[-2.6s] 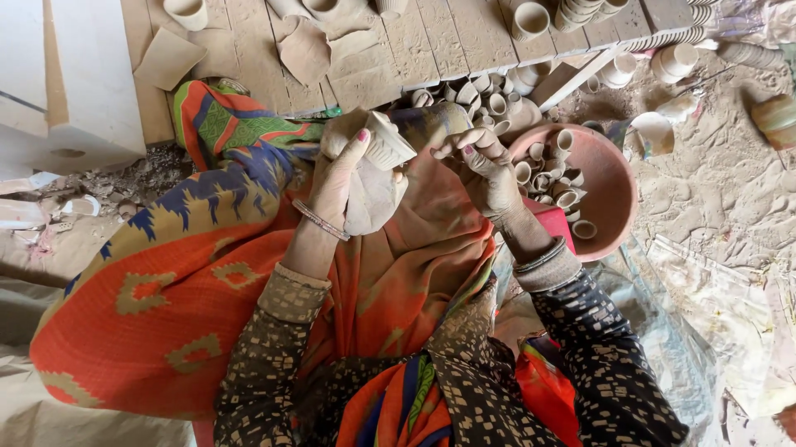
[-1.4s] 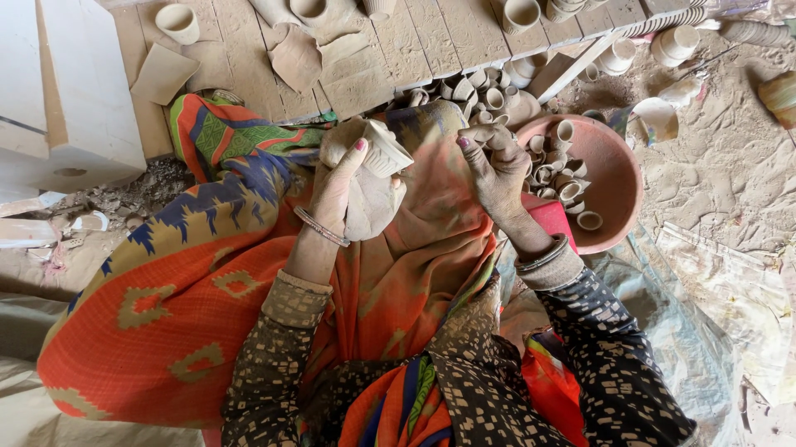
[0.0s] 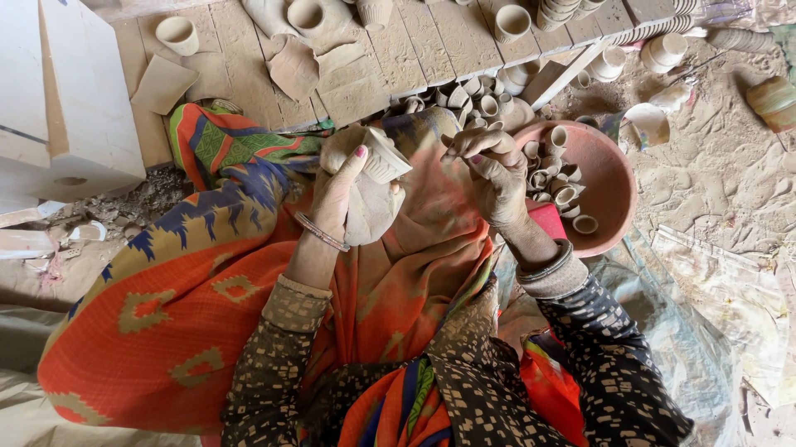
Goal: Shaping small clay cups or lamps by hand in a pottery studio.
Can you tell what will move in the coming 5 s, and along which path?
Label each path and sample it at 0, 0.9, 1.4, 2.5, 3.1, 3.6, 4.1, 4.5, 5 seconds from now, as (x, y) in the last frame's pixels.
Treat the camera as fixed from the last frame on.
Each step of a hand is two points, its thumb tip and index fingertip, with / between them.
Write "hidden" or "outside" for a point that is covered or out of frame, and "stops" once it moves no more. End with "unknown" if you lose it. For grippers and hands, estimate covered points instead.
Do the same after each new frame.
small ribbed clay cup: (384, 158) (407, 171) (405, 176) (431, 184) (447, 154) (468, 153) (438, 178) (452, 179) (457, 175)
worn grey sandpaper sheet: (368, 209) (382, 212) (383, 215) (380, 178) (383, 167) (382, 167) (402, 190) (403, 175) hidden
left hand: (360, 150)/(365, 135) (389, 166)/(379, 137) (391, 169)/(385, 143) (355, 159)/(374, 136) (356, 142)/(384, 112) (357, 144)/(379, 110) (398, 180)/(407, 144) (410, 196)/(413, 156) (449, 206)/(440, 170)
right hand: (474, 160)/(472, 154) (411, 194)/(408, 177) (410, 200)/(406, 177) (417, 212)/(456, 152) (488, 139)/(426, 143) (492, 148)/(446, 140) (455, 202)/(450, 182) (464, 206)/(463, 186) (456, 203)/(453, 193)

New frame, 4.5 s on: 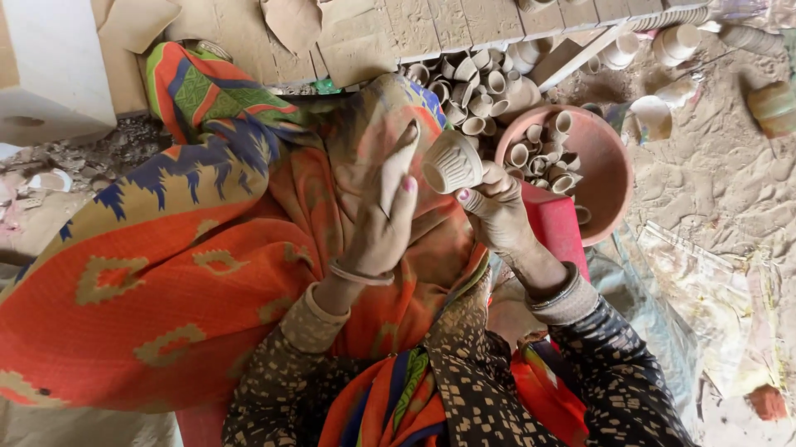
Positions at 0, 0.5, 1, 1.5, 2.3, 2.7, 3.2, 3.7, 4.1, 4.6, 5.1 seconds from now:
small ribbed clay cup: (453, 165) (458, 161) (455, 181) (437, 188) (456, 172) (457, 185) (441, 188) (445, 189) (425, 204) (430, 211) (464, 192)
worn grey sandpaper sheet: (404, 155) hidden hidden hidden hidden hidden hidden (390, 227) (398, 242) (422, 167) (390, 147)
left hand: (411, 178)/(417, 136) (447, 193)/(442, 154) (449, 198)/(445, 154) (423, 182)/(422, 139) (447, 200)/(436, 148) (464, 209)/(453, 160) (426, 187)/(416, 139) (379, 177)/(398, 140) (405, 166)/(407, 135) (391, 163)/(437, 146) (353, 120)/(400, 98)
right hand: (462, 195)/(463, 173) (454, 191)/(452, 180) (455, 205)/(456, 199) (441, 216)/(435, 206) (456, 201)/(451, 187) (457, 202)/(450, 189) (451, 215)/(449, 206) (464, 213)/(461, 195) (447, 223)/(437, 212) (439, 232)/(465, 177) (446, 231)/(477, 166)

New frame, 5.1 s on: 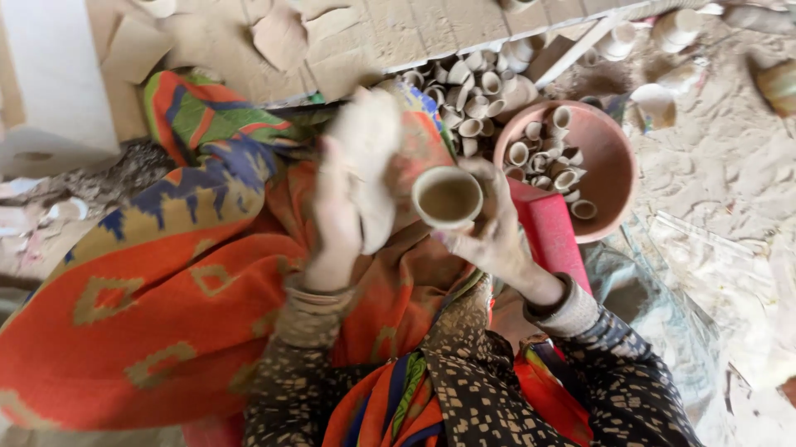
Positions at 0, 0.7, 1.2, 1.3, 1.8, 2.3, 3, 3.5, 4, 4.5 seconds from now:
small ribbed clay cup: (446, 199) outside outside stops
small ribbed clay cup: hidden outside outside outside outside outside (263, 23) (265, 27) (298, 6) (303, 5)
worn grey sandpaper sheet: (371, 155) outside (260, 4) outside outside outside outside outside outside outside
left hand: (330, 131)/(378, 103) outside/(273, 21) (229, 49)/(260, 76) (233, 48)/(271, 72) (245, 33)/(291, 46) (258, 25)/(299, 34) outside outside outside outside
right hand: (435, 234)/(464, 166) outside outside outside outside outside (282, 56)/(284, 30) (274, 78)/outside (313, 58)/(317, 23) (338, 9)/outside

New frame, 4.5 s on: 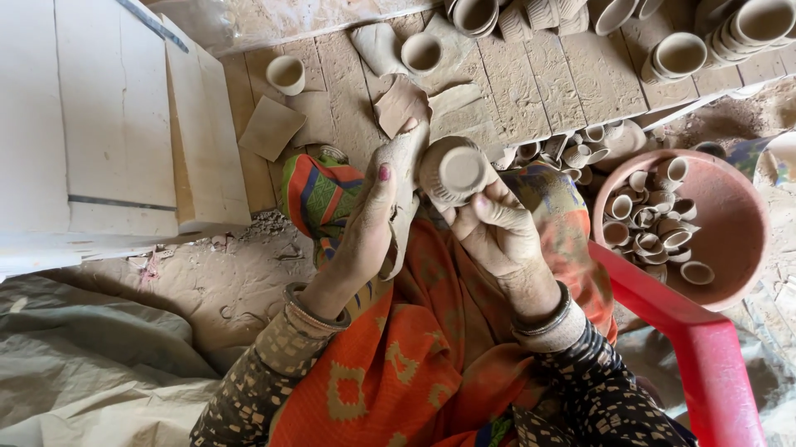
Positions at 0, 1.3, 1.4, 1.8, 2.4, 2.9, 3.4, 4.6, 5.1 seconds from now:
small ribbed clay cup: (453, 171) (485, 148) (483, 143) (456, 149) (457, 145) (417, 176) (438, 158) (439, 188) (458, 174)
worn grey sandpaper sheet: hidden outside (360, 57) stops
reddish-brown sandpaper piece: (400, 106) (400, 106) (400, 106) (402, 93) (385, 120) (376, 136) (400, 139) (410, 168) (396, 149)
left hand: (378, 165)/(408, 125) (403, 78)/(360, 43) (400, 94)/(371, 72) (428, 135)/(402, 87) (368, 106)/(381, 116) (407, 163)/(406, 112) (426, 179)/(415, 127) (426, 170)/(413, 107) (461, 192)/(454, 130)
right hand: (491, 182)/(464, 158) (480, 171)/(480, 160) (479, 170)/(481, 159) (456, 169)/(457, 152) (456, 168)/(457, 157) (408, 204)/(409, 194) (422, 196)/(416, 178) (438, 215)/(435, 202) (461, 201)/(455, 182)

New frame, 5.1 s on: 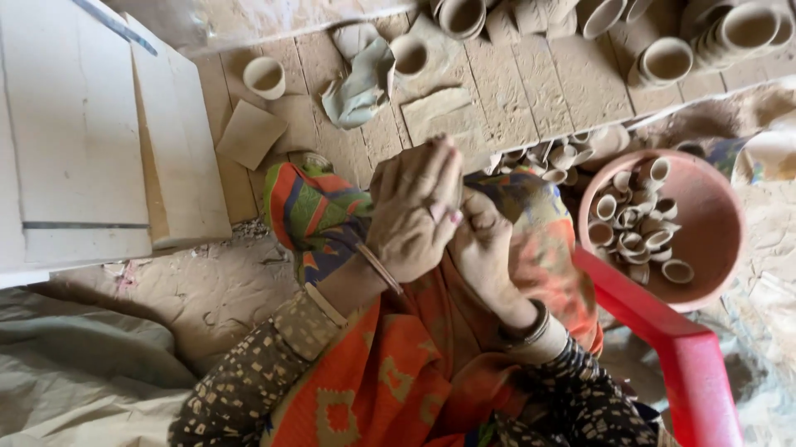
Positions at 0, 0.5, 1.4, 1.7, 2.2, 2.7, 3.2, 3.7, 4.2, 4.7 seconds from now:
small ribbed clay cup: (455, 192) (462, 181) (431, 218) (450, 198) (464, 201) (466, 198) (466, 209) (473, 202) (469, 204) (476, 200)
reddish-brown sandpaper piece: (396, 171) (409, 167) hidden hidden (419, 180) (421, 182) (425, 183) (416, 192) (428, 178) (443, 187)
left hand: (459, 211)/(452, 153) (439, 227)/(434, 156) (390, 167)/(388, 116) (391, 210)/(402, 133) (470, 240)/(462, 178) (457, 215)/(446, 161) (463, 220)/(460, 161) (461, 252)/(461, 191) (465, 231)/(452, 178) (478, 241)/(470, 191)
right hand: (458, 218)/(453, 201) (472, 210)/(465, 198) (451, 233)/(445, 219) (493, 199)/(474, 187) (455, 229)/(459, 209) (445, 230)/(448, 224) (463, 229)/(461, 211) (465, 236)/(469, 220) (460, 234)/(462, 225) (468, 228)/(468, 212)

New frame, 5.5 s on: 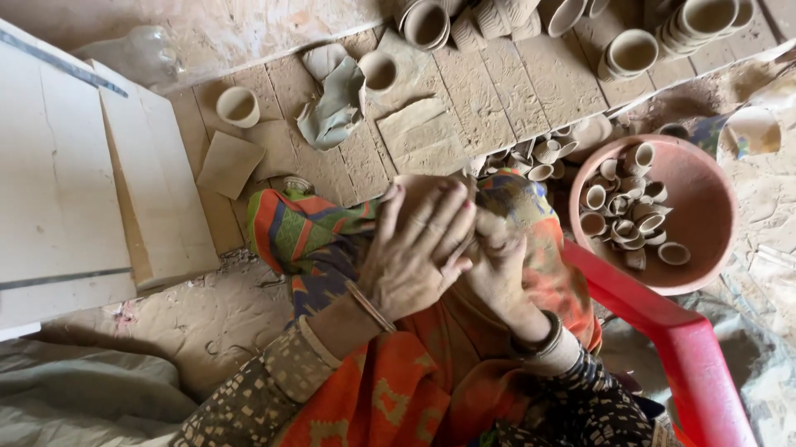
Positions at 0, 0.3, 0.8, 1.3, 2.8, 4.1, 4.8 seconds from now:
small ribbed clay cup: hidden hidden (462, 197) (469, 203) (465, 192) (465, 197) (439, 204)
reddish-brown sandpaper piece: (423, 192) (432, 192) (409, 170) (404, 177) (406, 186) (405, 173) (415, 172)
left hand: (469, 264)/(466, 200) (464, 261)/(461, 198) (392, 223)/(411, 155) (457, 234)/(440, 171) (464, 257)/(455, 193) (462, 240)/(455, 178) (339, 186)/(406, 171)
right hand: (459, 231)/(461, 211) (445, 249)/(453, 220) (482, 229)/(465, 191) (458, 232)/(461, 223) (465, 231)/(463, 199) (464, 218)/(454, 205) (444, 245)/(444, 219)

